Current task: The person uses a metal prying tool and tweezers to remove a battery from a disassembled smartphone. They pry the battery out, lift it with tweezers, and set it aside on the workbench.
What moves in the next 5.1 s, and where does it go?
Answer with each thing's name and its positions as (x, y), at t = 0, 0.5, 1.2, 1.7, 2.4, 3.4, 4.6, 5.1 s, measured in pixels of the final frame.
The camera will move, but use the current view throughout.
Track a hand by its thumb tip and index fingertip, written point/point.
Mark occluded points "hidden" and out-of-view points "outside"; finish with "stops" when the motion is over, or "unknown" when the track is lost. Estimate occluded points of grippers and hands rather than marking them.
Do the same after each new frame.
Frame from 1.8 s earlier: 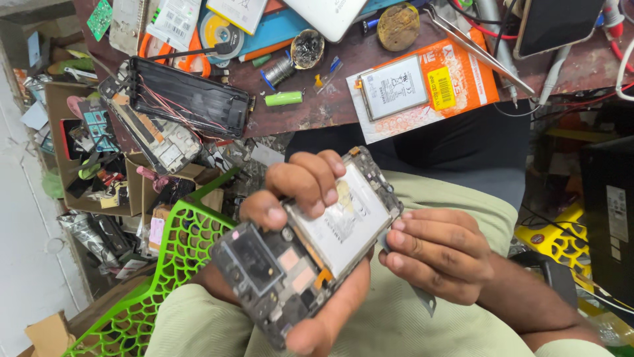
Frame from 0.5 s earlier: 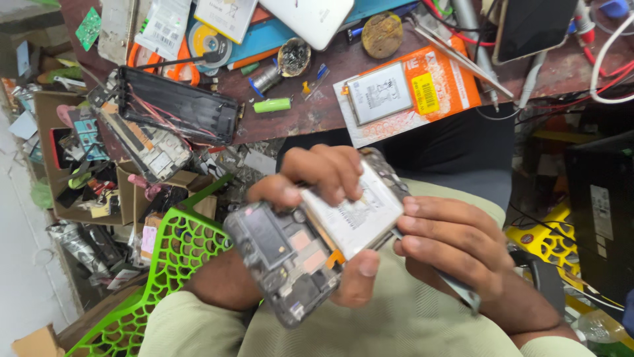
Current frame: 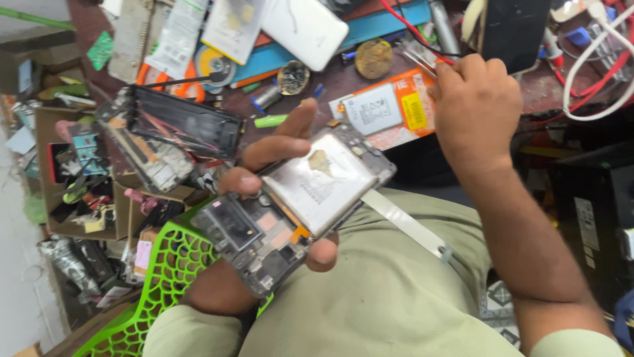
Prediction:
disassembled smartphone frame: (294, 208) (307, 204) (312, 215) (297, 195) (314, 183) (290, 203) (266, 146) (275, 129)
silver phone battery with glue stain: (319, 182) (332, 181) (342, 192) (323, 202) (338, 191) (321, 203) (300, 149) (310, 130)
flat metal prying tool: (406, 224) (414, 220) (417, 248) (369, 276) hidden (367, 273) (360, 214) (363, 182)
curved metal tweezers: (426, 61) (558, 179) (482, 243) (396, 279) (407, 281) (403, 290) (404, 271) (408, 248)
left hand: (339, 255)/(261, 178) (358, 283)/(273, 174) (361, 293)/(286, 175) (334, 253)/(304, 156) (345, 218)/(310, 138) (285, 271)/(279, 155) (225, 164)/(256, 104) (243, 135)/(265, 92)
right hand: (434, 93)/(442, 73) (520, 181)/(514, 170) (478, 255)/(454, 234) (411, 295)/(409, 283) (406, 293)/(404, 287) (384, 284)/(408, 293) (354, 224)/(380, 230) (370, 185)/(391, 199)

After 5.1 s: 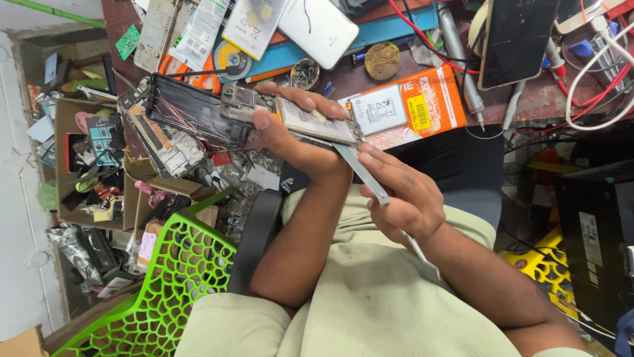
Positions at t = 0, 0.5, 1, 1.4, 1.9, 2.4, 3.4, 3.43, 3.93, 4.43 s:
disassembled smartphone frame: (282, 117) (287, 112) (286, 110) (314, 101) (305, 112) (327, 162) (280, 142) (280, 142) (301, 143) (379, 138)
silver phone battery with glue stain: (315, 121) (317, 113) (315, 104) (338, 97) (323, 103) (341, 167) (381, 108) stops
flat metal prying tool: (363, 174) (360, 160) (347, 156) (410, 158) (468, 97) (455, 91) (433, 83) stops
curved metal tweezers: (398, 224) (394, 206) (386, 184) (416, 152) (516, 65) (440, 71) stops
left hand: (252, 119)/(275, 82) (256, 111)/(276, 80) (259, 104)/(269, 76) (296, 81)/(289, 59) (284, 59)/(302, 62) (307, 128)/(327, 115) (231, 126)/(286, 89) (231, 127)/(286, 90) (254, 124)/(307, 106) (341, 149)/(352, 152)
right hand: (368, 174)/(388, 187) (366, 165)/(382, 178) (362, 161)/(379, 173) (369, 131)/(379, 121) (493, 69)/(493, 66) (403, 105)/(417, 86) (392, 128)/(370, 106) (392, 130)/(369, 104) (445, 120)/(447, 106) (414, 146)/(401, 138)

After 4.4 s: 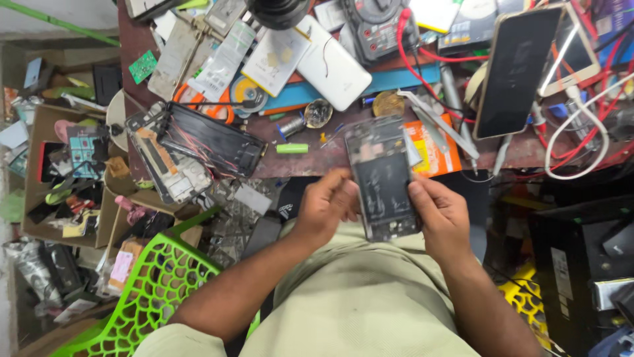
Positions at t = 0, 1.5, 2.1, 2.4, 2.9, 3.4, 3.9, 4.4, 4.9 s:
silver phone battery with glue stain: (388, 155) (388, 155) (389, 161) (395, 164) (430, 218) (414, 210) (380, 214) (387, 196) (388, 202)
left hand: (348, 188)/(356, 190) (369, 206)/(373, 199) (362, 179)/(364, 146) (359, 184)/(370, 146) (428, 232)/(422, 206) (398, 216)/(396, 206) (370, 218)/(363, 206) (379, 201)/(371, 187) (388, 206)/(381, 195)
right hand: (416, 189)/(403, 180) outside (391, 189)/(390, 141) (396, 189)/(391, 138) (441, 227)/(454, 171) (426, 216)/(417, 202) (391, 225)/(383, 208) (400, 202)/(401, 187) (400, 205)/(396, 196)

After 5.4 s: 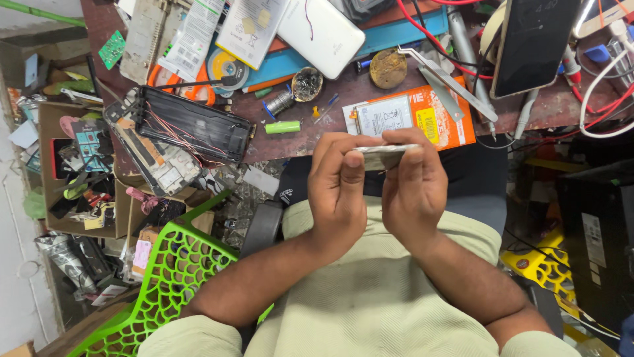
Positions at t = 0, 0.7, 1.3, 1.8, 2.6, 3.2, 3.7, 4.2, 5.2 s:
silver phone battery with glue stain: (384, 155) (360, 129) (363, 227) (411, 251) (449, 127) (509, 198) (522, 237) (478, 188) (408, 136)
left hand: (357, 154)/(374, 151) (321, 129)/(326, 116) (389, 159)/(383, 183) (434, 207)/(427, 202) (354, 123)/(350, 129) (441, 225)/(429, 200) (439, 233)/(434, 216) (350, 131)/(349, 99) (364, 114)/(364, 124)
right hand: (418, 153)/(393, 143) (414, 146)/(383, 130) (554, 130)/(510, 130) (580, 159)/(525, 149) (460, 145)/(451, 128) (521, 170)/(501, 179) (545, 185)/(530, 222) (534, 218)/(485, 162) (371, 145)/(390, 108)

